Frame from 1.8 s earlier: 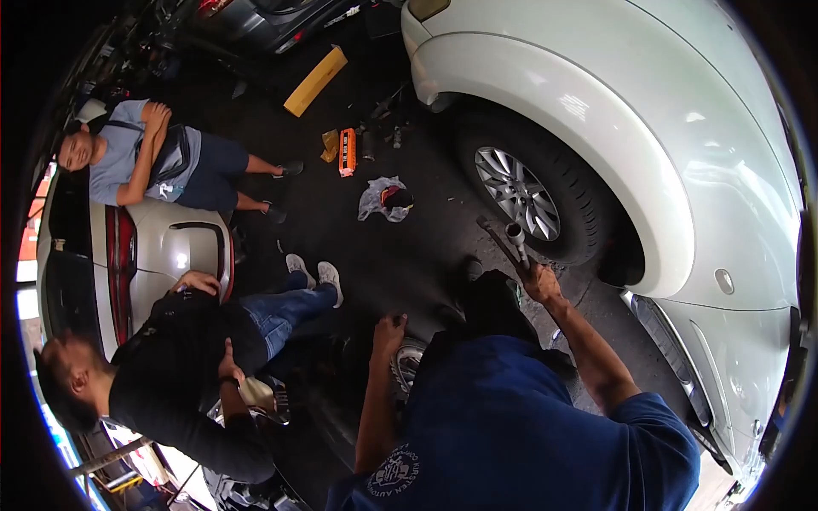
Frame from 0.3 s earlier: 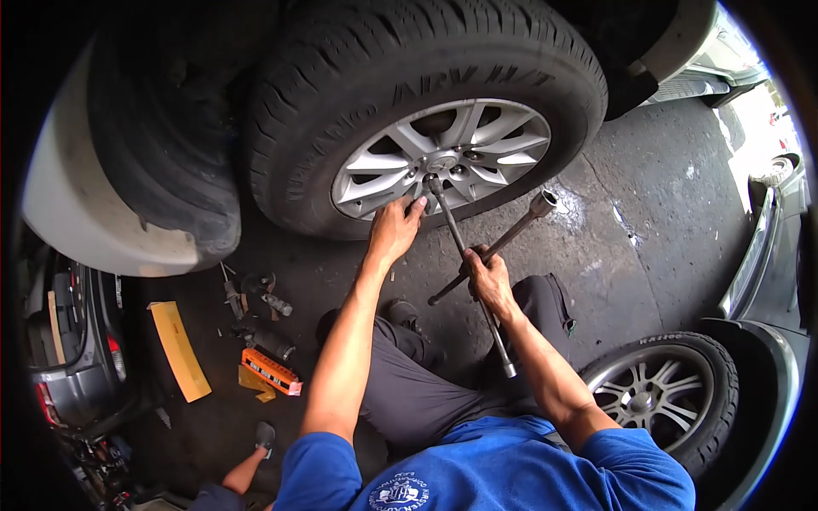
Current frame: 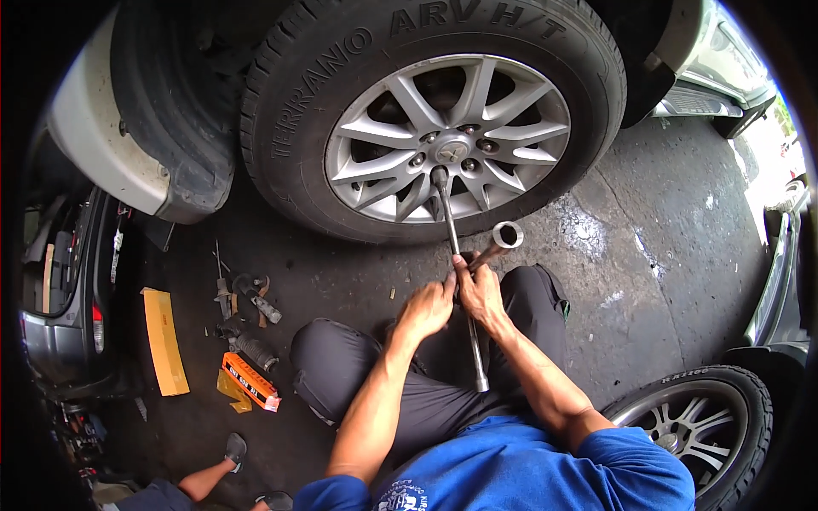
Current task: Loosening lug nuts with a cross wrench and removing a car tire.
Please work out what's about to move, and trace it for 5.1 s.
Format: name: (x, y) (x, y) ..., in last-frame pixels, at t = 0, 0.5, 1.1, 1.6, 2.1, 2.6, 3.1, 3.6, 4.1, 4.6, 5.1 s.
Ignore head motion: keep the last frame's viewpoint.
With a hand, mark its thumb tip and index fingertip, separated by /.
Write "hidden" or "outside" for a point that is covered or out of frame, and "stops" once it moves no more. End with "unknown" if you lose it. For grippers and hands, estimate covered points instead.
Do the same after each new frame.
steel cross lug wrench: (461, 272) (457, 269) (474, 307) (470, 272) (454, 272) (457, 267) (450, 265) (460, 266) stops
left hand: (455, 278)/(444, 293) (467, 312)/(479, 329) (458, 297)/(483, 308) (403, 278)/(431, 275) (551, 302)/(546, 291) (360, 267)/(362, 273) (379, 305)/(382, 297) (545, 333)/(539, 314) (356, 296)/(376, 282) (516, 329)/(515, 307) (525, 264)/(482, 231)
right hand: (458, 257)/(465, 262) (444, 258)/(461, 259) (495, 339)/(470, 374) (470, 357)/(473, 373) (460, 348)/(468, 361) (454, 355)/(468, 365) (442, 352)/(463, 365) (461, 346)/(475, 360) (460, 345)/(477, 357) (474, 337)/(471, 345) (462, 347)/(459, 353)

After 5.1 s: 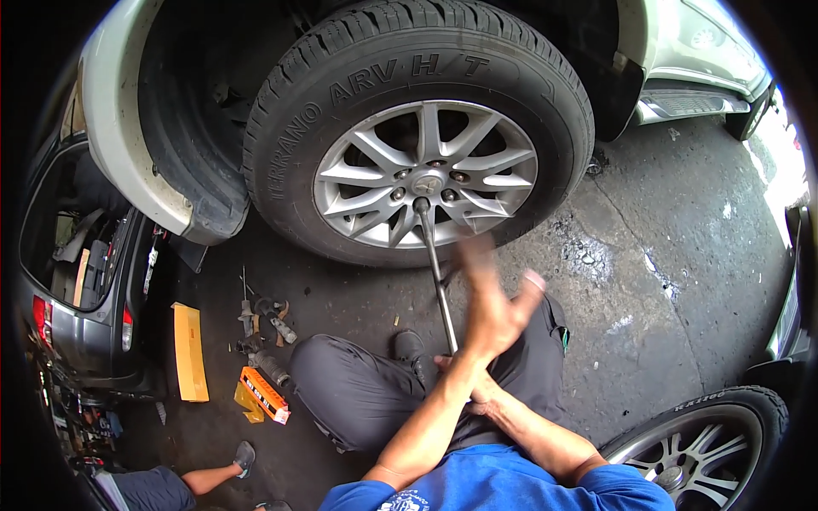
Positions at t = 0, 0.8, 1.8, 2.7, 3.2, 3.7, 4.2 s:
steel cross lug wrench: (440, 284) (465, 292) (458, 259) (458, 257) (460, 252) (456, 264) (439, 262)
left hand: (491, 283)/(457, 253) (383, 324)/(391, 315) (427, 354)/(472, 383) (461, 337)/(487, 350) (458, 325)/(475, 346) (464, 320)/(478, 350) (452, 316)/(481, 327)
right hand: (441, 365)/(439, 372) (475, 366)/(478, 389) (460, 314)/(446, 332) (485, 285)/(472, 277) (469, 297)/(448, 304) (511, 250)/(515, 224) (465, 316)/(461, 319)

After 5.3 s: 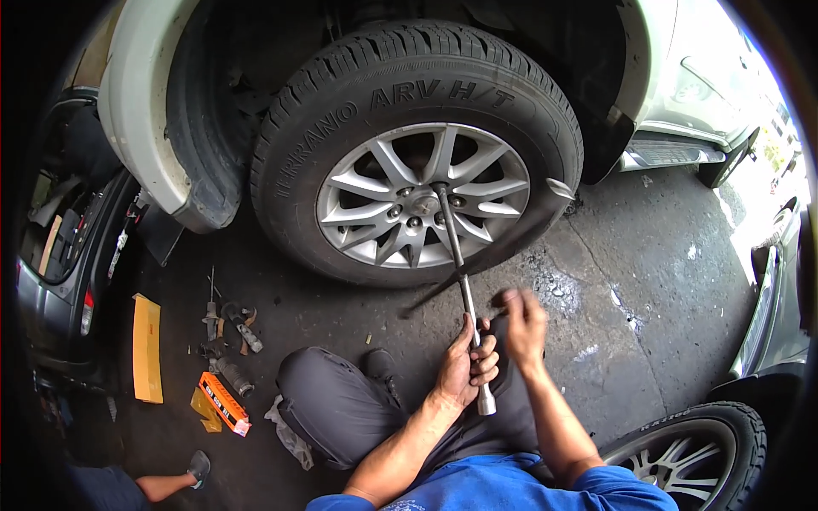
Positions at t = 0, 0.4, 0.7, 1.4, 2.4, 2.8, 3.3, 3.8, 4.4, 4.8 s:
steel cross lug wrench: (461, 272) (474, 269) (461, 269) (445, 300) (420, 300) (428, 303) (426, 304) (437, 305) (439, 299) (432, 299)
left hand: (464, 318)/(488, 326) (473, 315)/(494, 329) (458, 315)/(483, 326) (449, 332)/(464, 352) (419, 323)/(437, 333) (407, 317)/(430, 319) (510, 299)/(481, 261) (346, 305)/(342, 289) (515, 273)/(496, 244) (548, 267)/(521, 274)
right hand: (512, 293)/(506, 295) (539, 261)/(550, 246) (505, 299)/(514, 285) (501, 308)/(508, 310) (439, 330)/(423, 348) (437, 366)/(432, 391) (435, 366)/(428, 386) (445, 359)/(439, 385) (440, 356)/(434, 384) (428, 368)/(425, 390)

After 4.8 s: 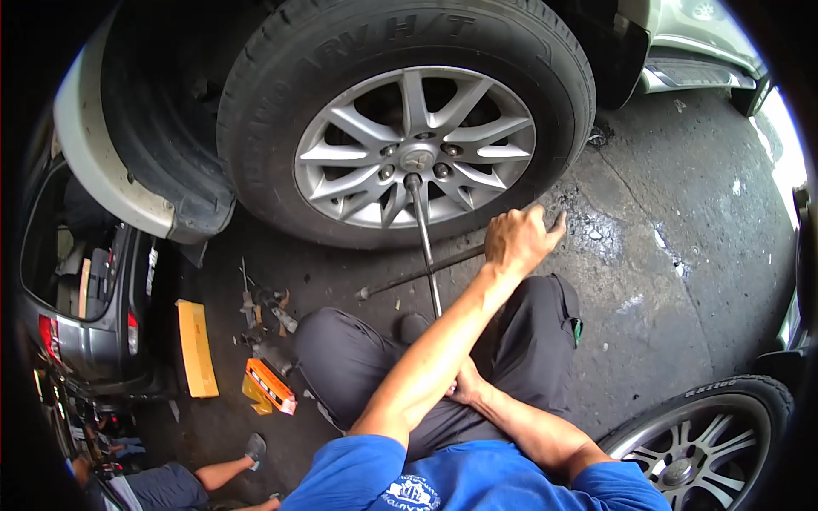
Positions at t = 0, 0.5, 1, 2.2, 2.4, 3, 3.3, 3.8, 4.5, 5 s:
steel cross lug wrench: (431, 268) (427, 270) (427, 274) (462, 248) (454, 246) (452, 246) (466, 243) (472, 261) (487, 257) (493, 255)
left hand: (556, 219)/(527, 229) (557, 236)/(533, 230) (436, 328)/(460, 342) (474, 329)/(489, 356) (463, 318)/(483, 343) (470, 308)/(484, 337) (474, 309)/(487, 338) (480, 320)/(494, 350) (510, 309)/(512, 331) (511, 314)/(508, 295)
right hand: (441, 340)/(439, 363) (442, 347)/(447, 367) (458, 274)/(472, 276) (570, 202)/(586, 225) (550, 165)/(575, 188) (600, 163)/(595, 160) (532, 229)/(541, 253) (570, 205)/(588, 228) (537, 241)/(543, 221) (511, 333)/(505, 344)

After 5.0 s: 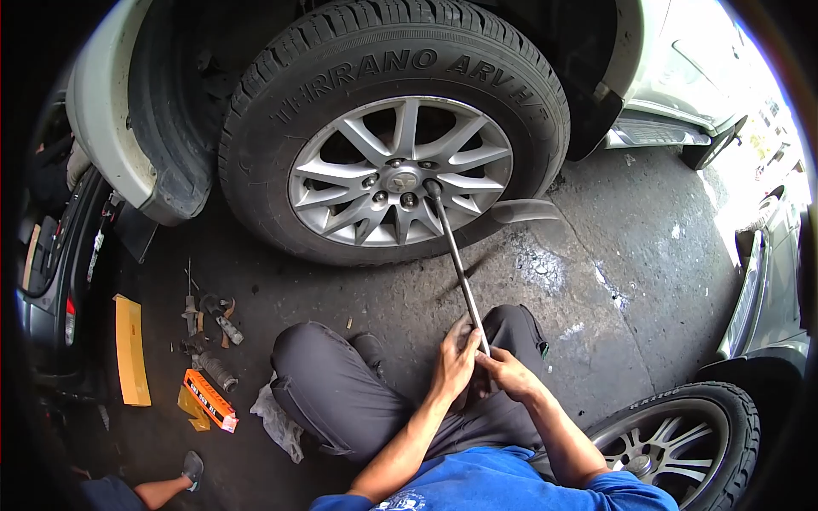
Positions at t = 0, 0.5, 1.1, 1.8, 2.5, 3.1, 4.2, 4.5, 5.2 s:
steel cross lug wrench: (461, 275) (459, 274) (454, 272) (450, 271) (454, 282) (444, 277) (415, 295) (418, 293) (418, 289)
left hand: (478, 330)/(472, 314) (465, 335)/(494, 349) (470, 324)/(488, 345) (472, 318)/(479, 318) (474, 321)/(480, 314) (461, 317)/(465, 313) (429, 326)/(443, 339) (441, 325)/(439, 332) (422, 342)/(441, 362)
right hand: (478, 347)/(468, 359) (468, 317)/(472, 315) (457, 302)/(449, 265) (478, 316)/(469, 325) (516, 209)/(517, 200) (594, 122)/(585, 152) (446, 278)/(441, 257) (442, 324)/(441, 333) (421, 320)/(421, 339)

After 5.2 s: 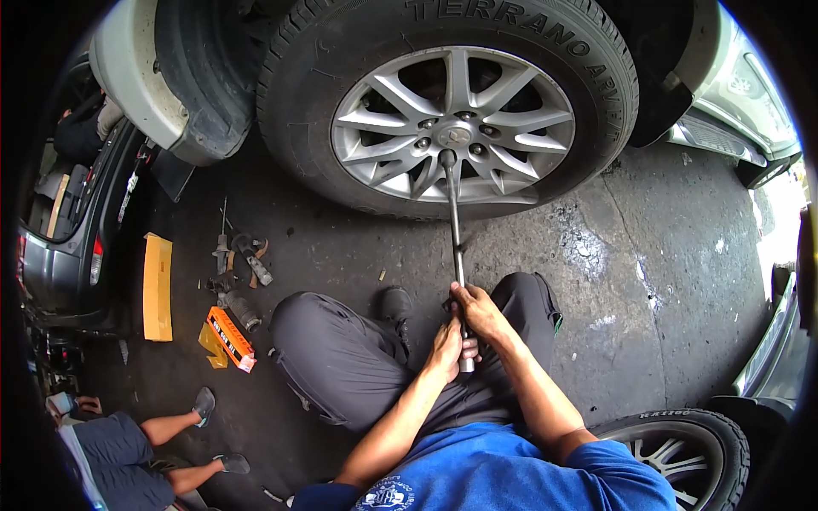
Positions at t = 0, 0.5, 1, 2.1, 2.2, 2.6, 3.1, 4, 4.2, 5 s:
steel cross lug wrench: (458, 249) (460, 251) (465, 246) (449, 251) (448, 248) (448, 246) (464, 264) (480, 259) (492, 238) (511, 235)
left hand: (453, 304)/(469, 328) (471, 305)/(481, 324) (490, 303)/(487, 320) (444, 284)/(465, 298) (445, 282)/(464, 297) (448, 278)/(464, 296) (462, 298)/(478, 320) (479, 273)/(492, 299) (492, 266)/(505, 291) (511, 265)/(523, 290)
right hand: (456, 282)/(453, 302) (462, 278)/(467, 250) (520, 245)/(526, 228) (543, 223)/(553, 231) (540, 210)/(551, 217) (632, 103)/(623, 103) (542, 235)/(555, 257) (464, 122)/(491, 136) (573, 184)/(581, 204) (604, 179)/(612, 202)

